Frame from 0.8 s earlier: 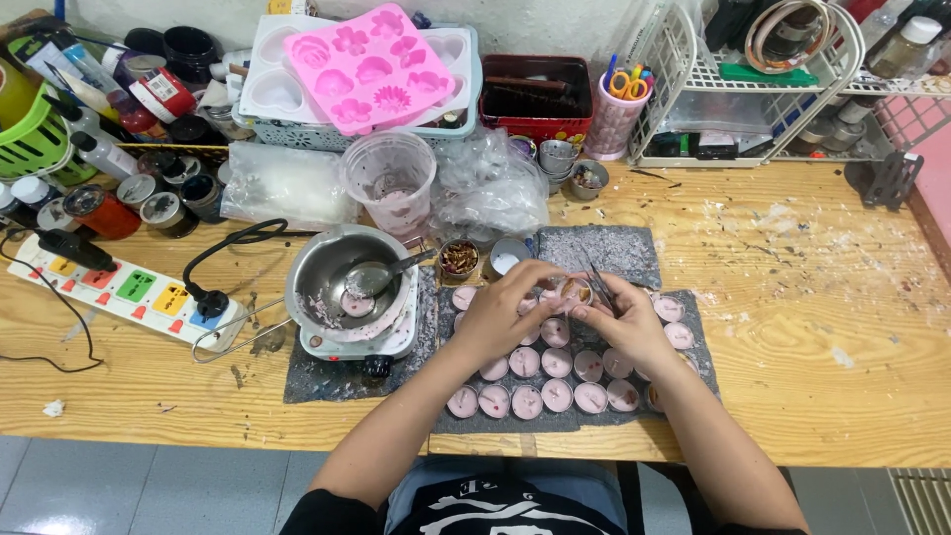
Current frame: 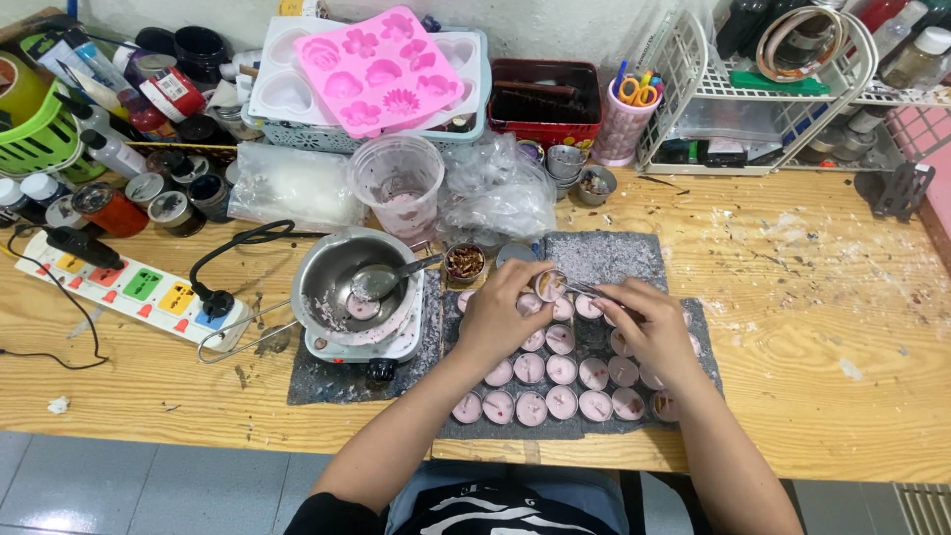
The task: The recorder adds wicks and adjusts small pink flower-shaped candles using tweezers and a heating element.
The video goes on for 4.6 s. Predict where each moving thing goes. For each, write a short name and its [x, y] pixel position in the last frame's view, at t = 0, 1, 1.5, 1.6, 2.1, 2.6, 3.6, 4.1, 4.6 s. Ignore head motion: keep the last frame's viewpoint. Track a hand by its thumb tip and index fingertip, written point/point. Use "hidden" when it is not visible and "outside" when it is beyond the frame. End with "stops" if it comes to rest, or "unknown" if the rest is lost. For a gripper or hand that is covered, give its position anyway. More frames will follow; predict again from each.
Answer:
metal tweezers: [597, 293] [570, 280] [491, 250] [489, 247] [572, 271] [573, 273] [484, 247] [573, 242] [635, 287]
pink tealight candle: [550, 284] [569, 317] [559, 313] [558, 310] [533, 280] [532, 278] [555, 313] [557, 309] hidden
left hand: [551, 309]/[549, 266] [567, 346]/[563, 310] [557, 343]/[547, 302] [556, 341]/[545, 304] [542, 297]/[516, 271] [543, 293]/[517, 267] [554, 343]/[542, 299] [556, 333]/[552, 290] [585, 361]/[592, 322]
right hand: [600, 306]/[595, 288] [577, 287]/[576, 277] [498, 257]/[503, 249] [505, 256]/[513, 247] [574, 280]/[582, 274] [577, 281]/[580, 272] [489, 255]/[500, 245] [573, 258]/[579, 245] [631, 300]/[630, 296]

